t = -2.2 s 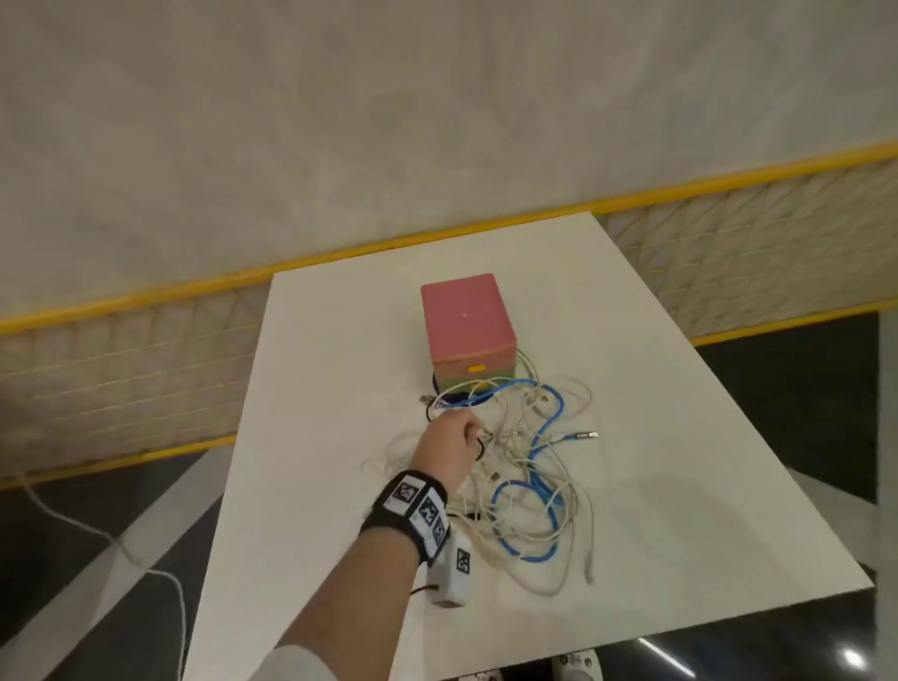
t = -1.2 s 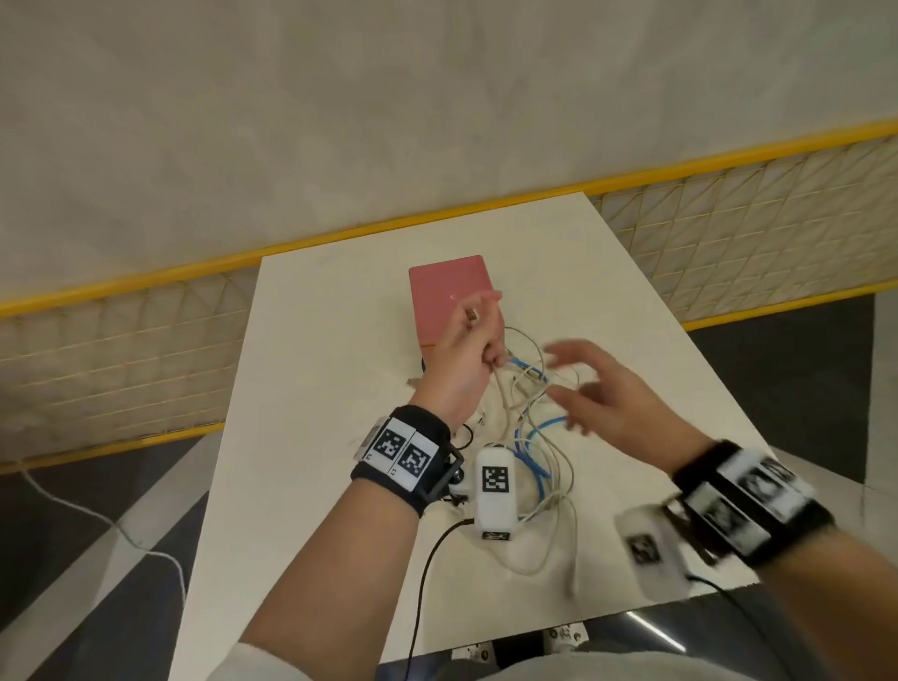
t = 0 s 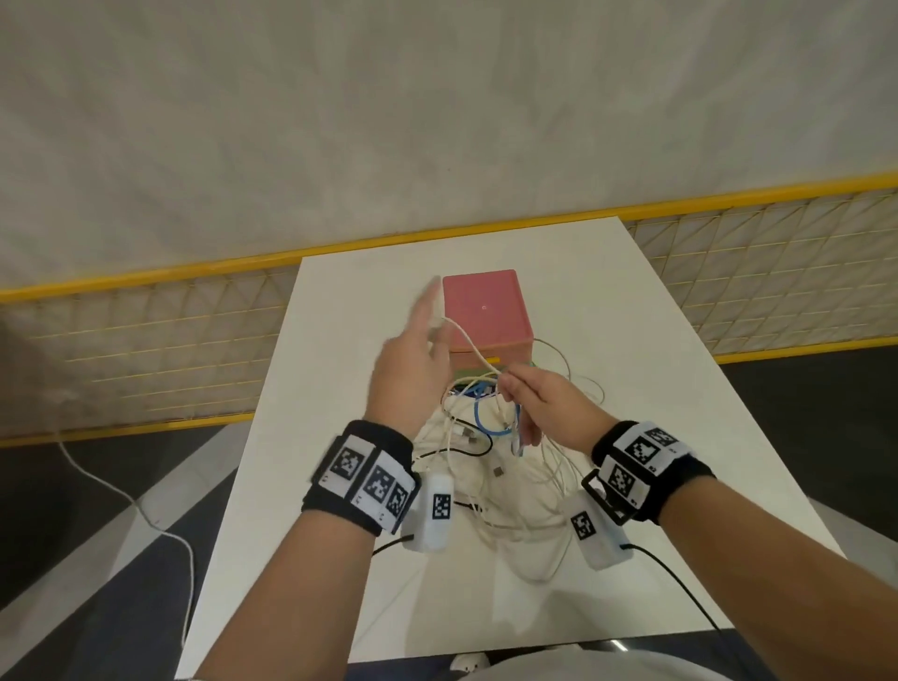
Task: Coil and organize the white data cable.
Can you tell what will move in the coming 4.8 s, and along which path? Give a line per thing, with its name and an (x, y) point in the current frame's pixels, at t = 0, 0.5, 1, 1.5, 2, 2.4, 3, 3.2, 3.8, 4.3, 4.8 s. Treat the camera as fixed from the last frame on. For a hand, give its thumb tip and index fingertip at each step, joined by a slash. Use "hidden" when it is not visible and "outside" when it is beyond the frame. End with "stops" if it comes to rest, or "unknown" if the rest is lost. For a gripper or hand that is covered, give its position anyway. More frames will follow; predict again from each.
bunch of white data cables: (505, 470) (504, 464) (505, 464) (505, 465) (505, 464) (504, 467) (488, 467) (457, 453) (420, 450) (448, 431) (433, 383)
blue data cable: (494, 414) (506, 416) (514, 430) (508, 425) (508, 416) (521, 419) (501, 429) (546, 403) (546, 403) (546, 403) (535, 415)
left hand: (453, 323)/(453, 289) (415, 260)/(409, 280) (471, 300)/(455, 327) (511, 356)/(487, 362) (498, 355)/(476, 361) (509, 367)/(498, 369) (397, 299)/(362, 251) (401, 331)/(411, 326) (398, 367)/(406, 371) (447, 349)/(447, 362) (334, 239)/(328, 268)
right hand: (504, 377)/(509, 401) (518, 368)/(512, 384) (511, 369)/(509, 388) (505, 375)/(490, 381) (510, 374)/(503, 385) (515, 371)/(496, 368) (508, 390)/(496, 391) (453, 406)/(440, 412) (446, 430)/(442, 432) (450, 384)/(443, 380) (469, 391)/(468, 414)

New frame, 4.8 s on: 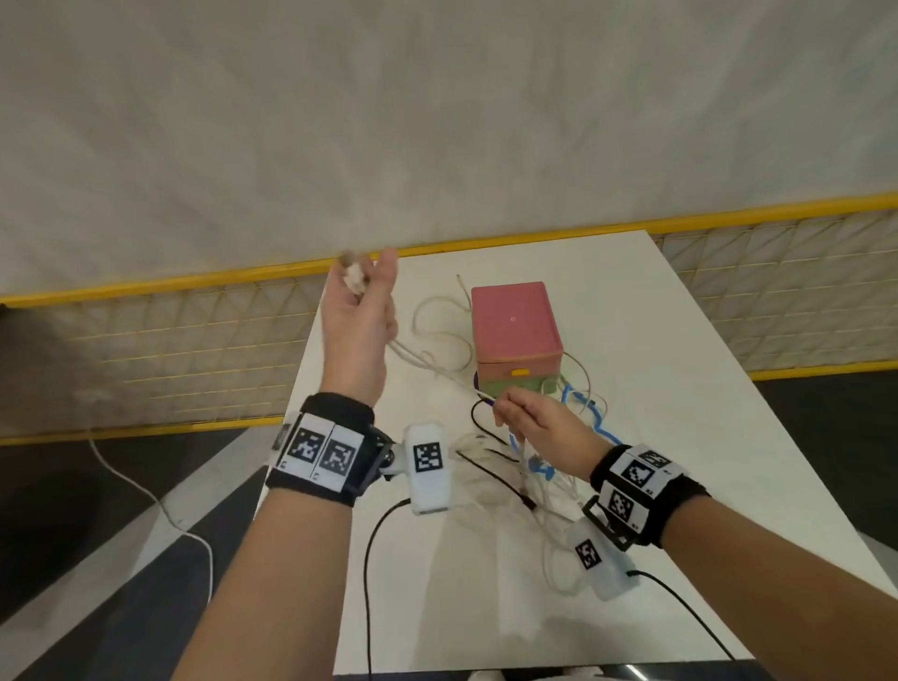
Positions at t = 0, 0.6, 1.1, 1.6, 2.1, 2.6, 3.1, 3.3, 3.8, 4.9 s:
bunch of white data cables: (470, 393) (499, 407) (510, 410) (508, 415) (504, 413) (514, 414) (516, 417) (515, 415) (506, 423) (442, 417)
black data cable: (484, 452) (492, 474) (499, 471) (483, 473) stops
blue data cable: (568, 428) (541, 449) (539, 446) (546, 434) (538, 425) (539, 427) (540, 421) (531, 435) (537, 432) (562, 429)
left hand: (380, 251)/(373, 278) (476, 319)/(465, 323) (495, 299)/(485, 308) (525, 366)/(515, 369) (526, 376)/(522, 362) (511, 367)/(517, 323) (470, 342)/(479, 301) (533, 405)/(513, 408) (484, 405)/(468, 411) (438, 385)/(440, 393)
right hand: (502, 402)/(501, 425) (518, 381)/(523, 406) (517, 381)/(528, 406) (525, 386)/(522, 405) (525, 387)/(516, 398) (542, 400)/(535, 415) (568, 408)/(566, 432) (546, 398)/(544, 416) (542, 415)/(528, 406) (479, 447)/(485, 441)

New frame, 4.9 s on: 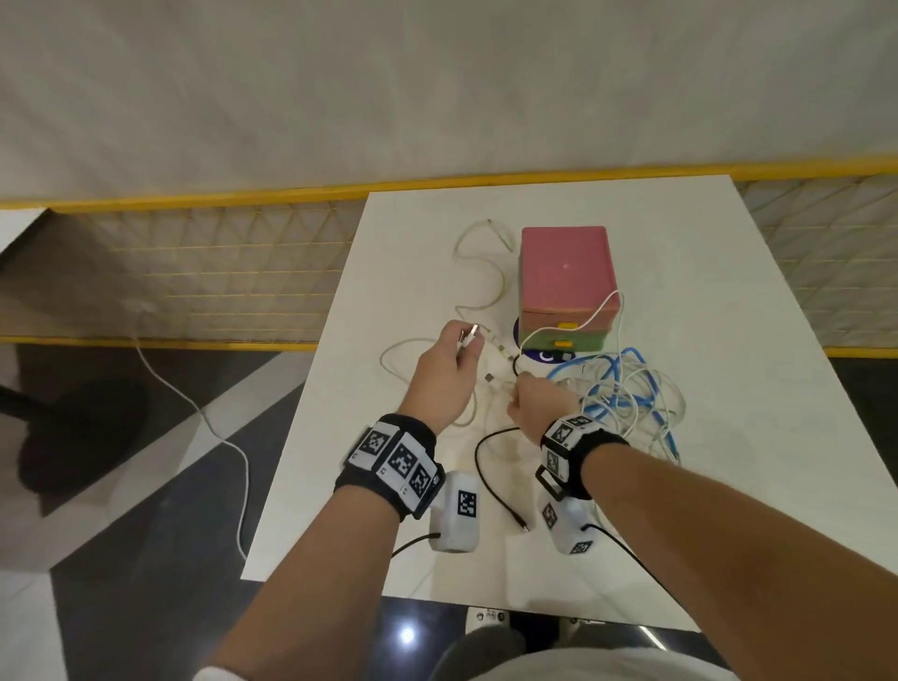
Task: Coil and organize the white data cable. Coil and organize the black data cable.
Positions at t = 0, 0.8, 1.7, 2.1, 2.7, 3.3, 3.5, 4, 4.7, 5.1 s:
bunch of white data cables: (480, 365) (544, 351) (548, 360) (527, 332) (539, 337) (559, 356) (537, 334) (541, 344) (514, 344) (495, 358)
black data cable: (478, 447) (478, 447) (546, 432) (580, 456) (591, 449) (604, 447) (604, 448) (601, 459) (626, 462) (626, 462)
blue data cable: (615, 389) (615, 389) (591, 394) (583, 393) (586, 394) (595, 395) (604, 395) (605, 395) (612, 405) (612, 405)
left hand: (481, 331)/(482, 340) (546, 281)/(563, 269) (585, 315)/(588, 286) (465, 213)/(468, 210) (533, 232)/(532, 249) (616, 321)/(602, 335) (525, 225)/(522, 238) (569, 277)/(572, 286) (504, 254)/(479, 205) (518, 311)/(511, 323)
right hand: (514, 399)/(521, 393) (549, 344)/(539, 330) (604, 315)/(607, 339) (602, 361)/(610, 387) (616, 356)/(614, 379) (615, 339)/(606, 357) (632, 353)/(634, 378) (642, 365)/(643, 393) (618, 376)/(598, 351) (553, 412)/(543, 415)

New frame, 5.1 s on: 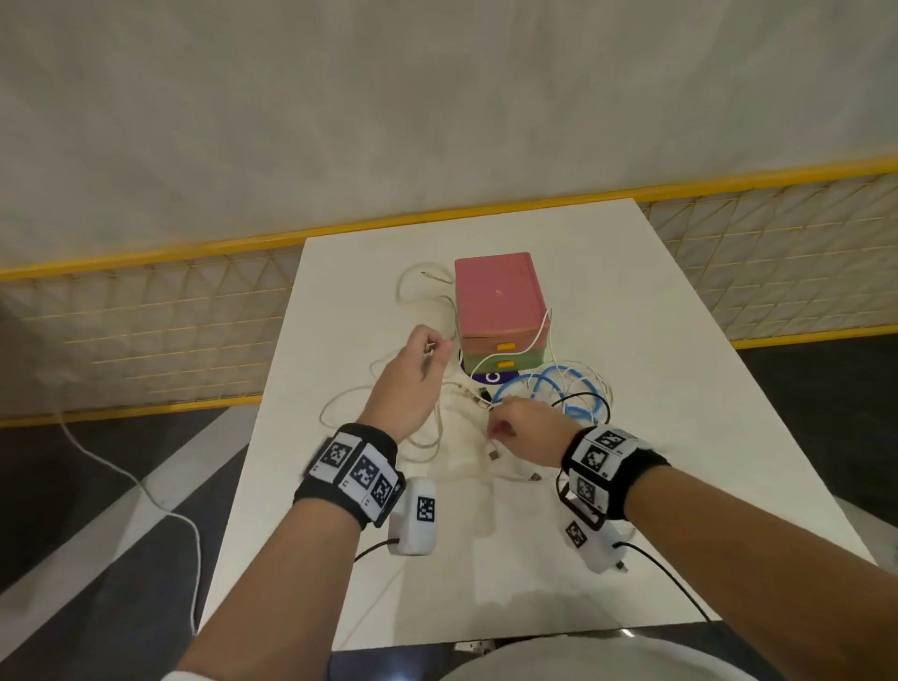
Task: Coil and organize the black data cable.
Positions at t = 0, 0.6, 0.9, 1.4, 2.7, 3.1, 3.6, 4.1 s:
bunch of white data cables: (435, 386) (415, 396) (419, 393) (447, 373) (448, 371) (454, 367) (452, 365) (448, 360)
left hand: (451, 338)/(447, 351) (429, 367)/(423, 384) (417, 351)/(405, 365) (470, 293)/(475, 317) (537, 334)/(519, 260) (463, 282)/(452, 308) (509, 309)/(502, 325) (534, 335)/(519, 352)
right hand: (501, 431)/(493, 436) (479, 439)/(478, 425) (490, 366)/(480, 367) (486, 354)/(478, 352) (533, 359)/(528, 384) (555, 358)/(547, 383) (548, 350)/(535, 369) (533, 355)/(515, 367)

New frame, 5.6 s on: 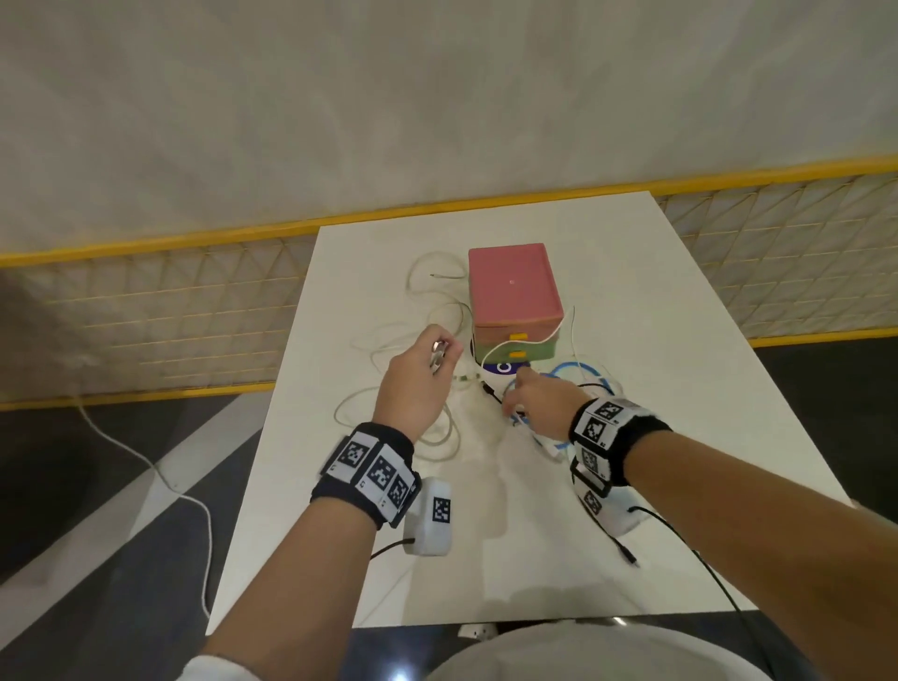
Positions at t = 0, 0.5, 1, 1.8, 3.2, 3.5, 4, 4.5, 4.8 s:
bunch of white data cables: (418, 376) (415, 373) (446, 366) (450, 345) (445, 329) (441, 346) (441, 350) (448, 343) (468, 358)
left hand: (460, 340)/(454, 351) (481, 345)/(461, 379) (438, 303)/(450, 336) (512, 261)/(506, 280) (429, 242)/(427, 271) (535, 320)/(532, 298) (539, 316)/(527, 308) (521, 299)/(510, 266) (500, 282)/(491, 302)
right hand: (530, 409)/(507, 413) (534, 414)/(518, 411) (531, 350)/(526, 356) (508, 365)/(514, 379) (564, 330)/(569, 357) (541, 333)/(528, 352) (556, 324)/(552, 346) (571, 325)/(569, 348) (574, 332)/(570, 354)

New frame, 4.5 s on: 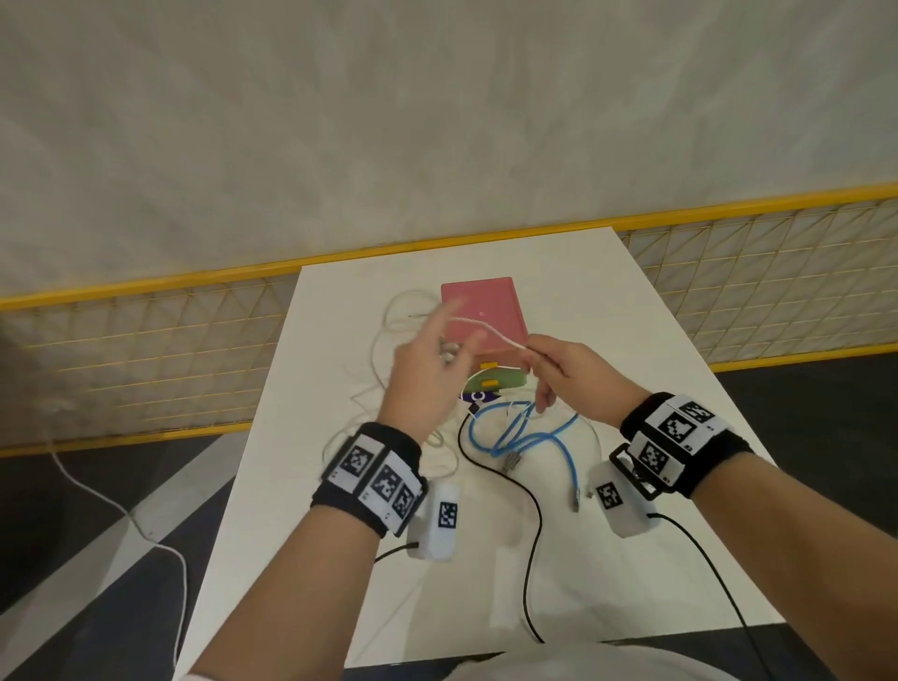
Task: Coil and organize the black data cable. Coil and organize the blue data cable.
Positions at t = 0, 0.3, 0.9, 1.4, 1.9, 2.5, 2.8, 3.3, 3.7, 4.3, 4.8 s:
bunch of white data cables: (414, 372) (433, 386) (409, 389) (403, 414) (396, 419) (424, 404) (421, 385) (412, 399) stops
black data cable: (539, 515) (539, 515) (539, 515) (539, 515) (486, 493) (482, 479) (502, 481) (441, 331) (427, 355) (341, 340) (365, 340)
left hand: (478, 328)/(469, 299) (459, 314)/(452, 332) (474, 366)/(459, 346) (419, 368)/(406, 354) (407, 381)/(400, 381) (436, 346)/(439, 352) (416, 301)/(418, 321) (430, 338)/(418, 317) (436, 358)/(423, 363) (423, 360)/(419, 361) (453, 378)/(440, 382)
right hand: (529, 352)/(528, 373) (532, 358)/(529, 379) (477, 363)/(468, 363) (470, 425)/(468, 429) (464, 455)/(472, 450) (458, 434)/(459, 429) (496, 424)/(492, 444) (516, 366)/(508, 387) (491, 379)/(478, 379) (525, 374)/(513, 383) (520, 423)/(505, 410)

